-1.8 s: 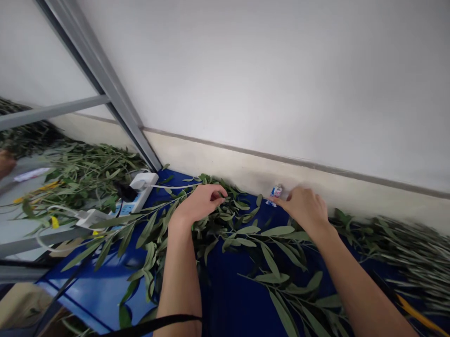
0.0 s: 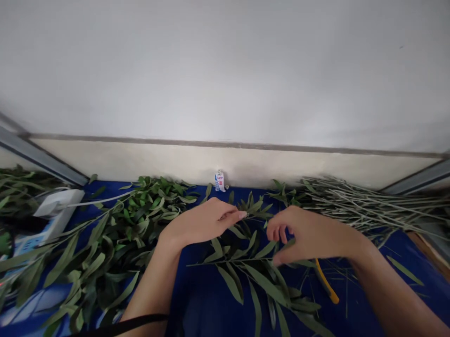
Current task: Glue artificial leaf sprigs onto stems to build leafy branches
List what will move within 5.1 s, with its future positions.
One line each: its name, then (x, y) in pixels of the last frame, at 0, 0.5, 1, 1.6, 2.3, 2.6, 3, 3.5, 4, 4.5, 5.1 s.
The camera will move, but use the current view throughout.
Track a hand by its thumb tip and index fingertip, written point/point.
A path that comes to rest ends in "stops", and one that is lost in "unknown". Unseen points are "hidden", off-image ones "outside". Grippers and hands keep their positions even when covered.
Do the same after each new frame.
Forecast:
small white and blue glue tube: (220, 181) (220, 181) (220, 181) (220, 181) (256, 166) (262, 188) (265, 196) (265, 197) (267, 197) (267, 197) (271, 196)
forked artificial olive branch: (244, 258) (247, 258) (236, 241) (214, 224) (216, 225) (217, 222) (218, 219) stops
right hand: (273, 262)/(271, 244) (277, 244)/(267, 246) (254, 210)/(249, 195) (230, 162)/(233, 164) (251, 157)/(247, 159) (257, 184)/(255, 192) (251, 196)/(255, 206) (251, 201)/(264, 213) (252, 202)/(270, 212) (252, 203)/(270, 212) (256, 201)/(266, 210)

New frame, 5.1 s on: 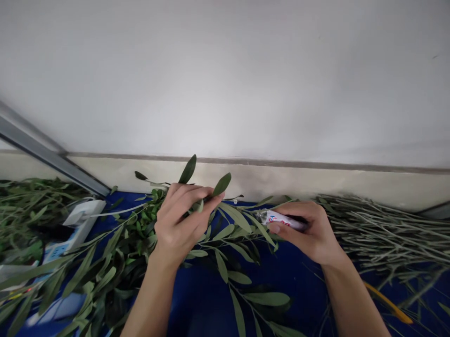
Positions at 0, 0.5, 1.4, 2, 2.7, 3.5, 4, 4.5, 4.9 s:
small white and blue glue tube: (283, 221) (284, 221) (274, 198) (228, 199) (229, 200) (231, 194) stops
forked artificial olive branch: (225, 236) (225, 234) (203, 241) (183, 244) (182, 244) (192, 244) (236, 242) (244, 242) (241, 246)
left hand: (216, 198)/(224, 205) (214, 196)/(224, 200) (177, 200)/(180, 194) (152, 212)/(158, 209) (144, 214)/(150, 210) (171, 210)/(179, 207) (235, 211)/(240, 211) (248, 209)/(253, 208) (245, 209)/(250, 209)
right hand: (266, 227)/(278, 236) (267, 230)/(279, 236) (272, 189)/(275, 186) (228, 198)/(231, 197) (232, 201)/(238, 201) (259, 192)/(260, 197) (311, 205)/(305, 201) (316, 232)/(332, 243) (320, 241)/(326, 244)

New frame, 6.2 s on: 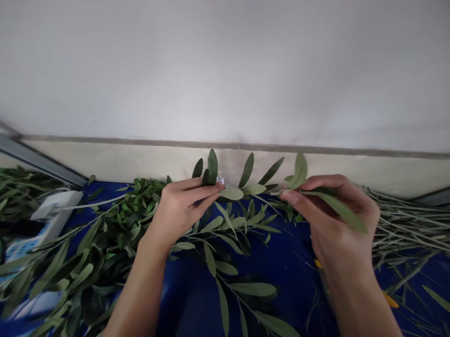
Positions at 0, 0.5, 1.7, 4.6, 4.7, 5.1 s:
forked artificial olive branch: (224, 227) (224, 226) (225, 227) (234, 256) (234, 243) (240, 241)
small artificial leaf sprig: (311, 187) (293, 188) (293, 191) (261, 200) stops
left hand: (221, 192)/(225, 190) (221, 192)/(228, 191) (223, 194)/(229, 193) (245, 252)/(233, 258) (242, 285)/(244, 272) (242, 292)/(247, 290)
right hand: (286, 191)/(304, 188) (274, 190)/(289, 188) (275, 191)/(288, 190) unknown

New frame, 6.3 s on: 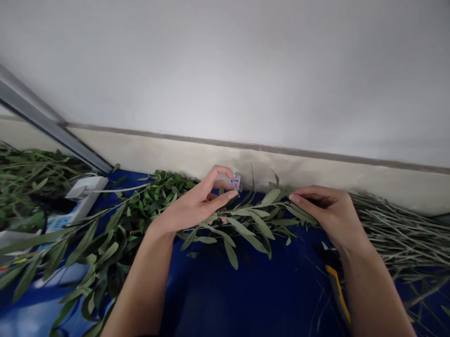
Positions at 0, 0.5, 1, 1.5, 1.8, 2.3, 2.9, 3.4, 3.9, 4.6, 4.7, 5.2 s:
small white and blue glue tube: (236, 183) (236, 183) (236, 183) (236, 183) (236, 183) (236, 183) (236, 183) (236, 183) (236, 183) (233, 188) (232, 191) (284, 153)
forked artificial olive branch: (246, 217) (246, 208) (250, 211) (249, 211) (246, 210) (247, 208) (255, 209) (248, 214) (241, 215) (206, 214) (204, 214) (210, 216)
left hand: (234, 192)/(238, 181) (240, 196)/(239, 191) (245, 203)/(249, 202) (242, 200)/(249, 194) (241, 198)/(245, 194) (234, 195)/(243, 172) (244, 216)/(251, 205) (240, 207)/(243, 205) (232, 203)/(236, 200) (187, 194)/(190, 193) (185, 195)/(189, 195) (190, 197)/(198, 196)
right hand: (289, 200)/(291, 196) (321, 173)/(292, 193) (284, 192)/(284, 193) (265, 205)/(280, 170) (285, 205)/(292, 175) (310, 183)/(320, 163) (298, 190)/(308, 183) (273, 201)/(285, 191) (283, 208)/(283, 205) (236, 187)/(245, 188) (229, 186)/(240, 192) (286, 150)/(294, 155)

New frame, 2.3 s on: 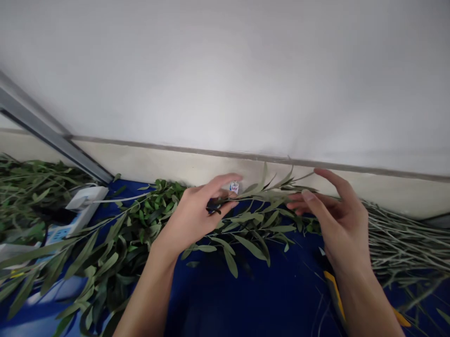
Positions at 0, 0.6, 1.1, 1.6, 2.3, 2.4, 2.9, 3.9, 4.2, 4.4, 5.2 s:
small white and blue glue tube: (233, 188) (233, 188) (233, 188) (233, 188) (232, 195) (231, 198) (276, 164) (287, 212) (284, 212) stops
forked artificial olive branch: (246, 215) (253, 217) (247, 221) (240, 223) (207, 222) (205, 222) (211, 224) (230, 220) stops
left hand: (234, 203)/(241, 182) (244, 224)/(250, 212) (239, 214)/(242, 212) (232, 211)/(235, 208) (189, 203)/(191, 202) (187, 204)/(191, 204) (192, 206)/(199, 204) (216, 192)/(226, 196) (217, 194)/(224, 197) (217, 194)/(224, 197) (221, 196)/(223, 200)
right hand: (304, 191)/(312, 172) (293, 197)/(302, 191) (270, 208)/(281, 198) (280, 215)/(279, 212) (236, 195)/(244, 195) (229, 194)/(239, 199) (280, 162)/(287, 166) (266, 212)/(264, 215) (266, 214)/(264, 214) (266, 213)/(264, 212) (268, 214)/(267, 210)

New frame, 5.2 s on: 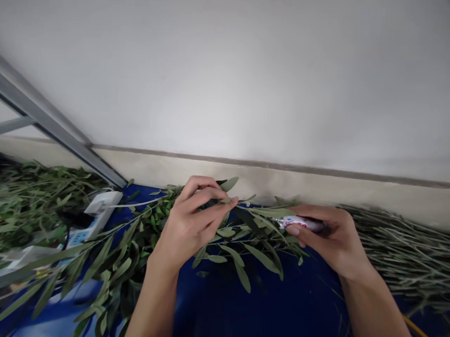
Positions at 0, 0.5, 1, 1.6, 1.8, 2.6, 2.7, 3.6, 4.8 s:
small white and blue glue tube: (301, 224) (301, 224) (303, 224) (303, 220) (304, 220) (303, 220) (304, 220) (305, 221) (252, 192)
forked artificial olive branch: (241, 232) (241, 232) (242, 231) (242, 231) (243, 231) (242, 232) (243, 232) (245, 232) (220, 219)
left hand: (234, 206)/(237, 211) (234, 207)/(240, 212) (234, 208)/(238, 212) (233, 206)/(242, 206) (233, 207)/(242, 206) (233, 207)/(242, 209) (234, 207)/(242, 212) (236, 209)/(244, 212) (194, 202)/(200, 195)
right hand: (283, 226)/(281, 221) (284, 227)/(282, 220) (285, 227)/(283, 221) (286, 220)/(282, 219) (285, 220)/(283, 220) (285, 221)/(284, 220) (286, 220)/(284, 221) (286, 220)/(285, 222) (252, 193)/(253, 189)

